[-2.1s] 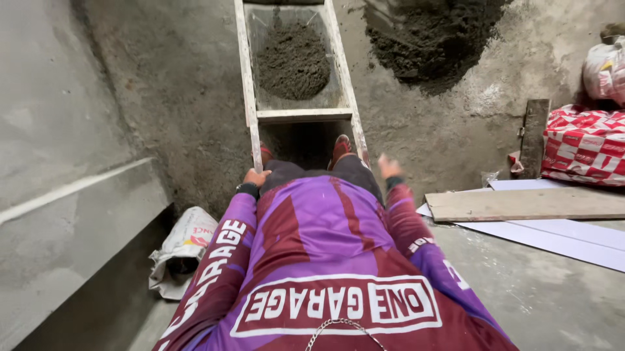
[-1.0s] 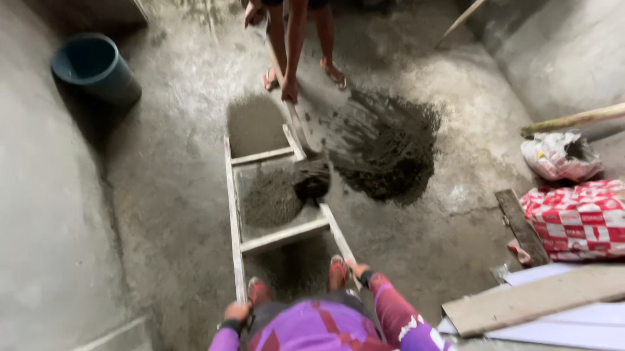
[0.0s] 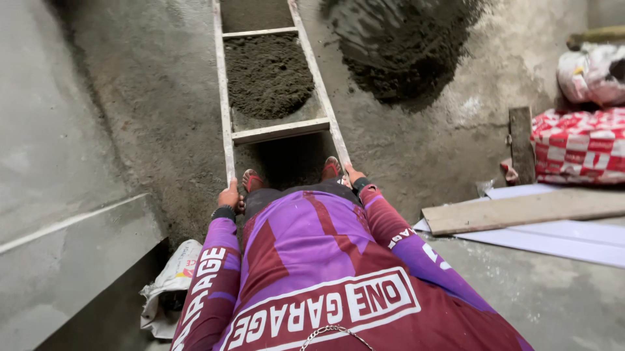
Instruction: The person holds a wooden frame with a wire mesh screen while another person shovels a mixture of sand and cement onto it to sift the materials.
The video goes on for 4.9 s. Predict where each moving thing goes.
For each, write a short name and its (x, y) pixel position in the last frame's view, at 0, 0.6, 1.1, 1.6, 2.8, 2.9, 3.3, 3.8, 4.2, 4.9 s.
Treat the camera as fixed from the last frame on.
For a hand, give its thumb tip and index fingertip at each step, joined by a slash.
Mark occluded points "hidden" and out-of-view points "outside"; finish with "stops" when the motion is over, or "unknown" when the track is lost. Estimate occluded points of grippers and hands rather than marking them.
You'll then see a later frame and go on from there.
right hand: (342, 164)/(344, 178) (338, 183)/(343, 177) (346, 162)/(348, 174) (350, 164)/(353, 175) (347, 166)/(347, 179) stops

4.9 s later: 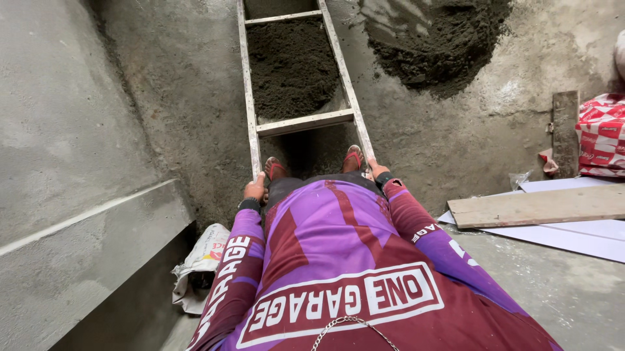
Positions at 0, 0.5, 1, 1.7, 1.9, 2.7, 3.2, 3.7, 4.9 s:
wooden frame sieve with wire mesh: (294, 68) (291, 40) outside (287, 0) (288, 5) (286, 16) (295, 14) (295, 29) outside
left hand: (268, 173)/(265, 185) (258, 153)/(257, 165) (236, 90)/(239, 103) (240, 135)/(258, 150) (228, 101)/(246, 121) (227, 97)/(243, 114) (250, 152)/(262, 159) (249, 165)/(260, 172) (226, 84)/(242, 105)
right hand: (365, 157)/(365, 172) (366, 137)/(362, 152) (374, 70)/(369, 91) (380, 109)/(375, 126) (388, 75)/(378, 100) (388, 72)/(374, 98) (392, 123)/(383, 139) (389, 151)/(373, 165) (391, 62)/(375, 89)

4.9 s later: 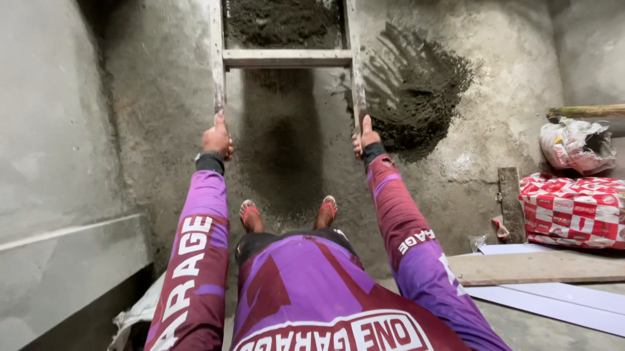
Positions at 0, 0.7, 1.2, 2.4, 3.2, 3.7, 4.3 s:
wooden frame sieve with wire mesh: (284, 14) (286, 26) (287, 78) (299, 47) (420, 70) (258, 235) (330, 173)
left hand: (222, 115)/(233, 135) (224, 141)/(236, 158) (237, 225)/(242, 227) (253, 165)/(263, 178) (404, 211)/(399, 218) outside (352, 304)/(342, 305)
right hand: (367, 116)/(352, 138) (362, 140)/(349, 159) (365, 217)/(350, 229) (382, 150)/(367, 162) (510, 166)/(508, 170) outside (430, 254)/(436, 254)

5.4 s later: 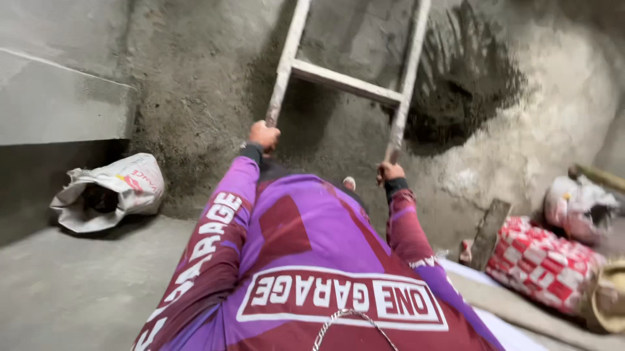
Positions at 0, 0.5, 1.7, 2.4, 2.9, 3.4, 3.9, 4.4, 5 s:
wooden frame sieve with wire mesh: (358, 27) (302, 21) (306, 45) (304, 47) (307, 50) (306, 50) stops
left hand: (277, 134)/(273, 132) (225, 107)/(225, 111) (229, 124)/(215, 124) stops
right hand: (378, 165)/(378, 169) (333, 157)/(331, 161) (309, 164)/(320, 170) stops

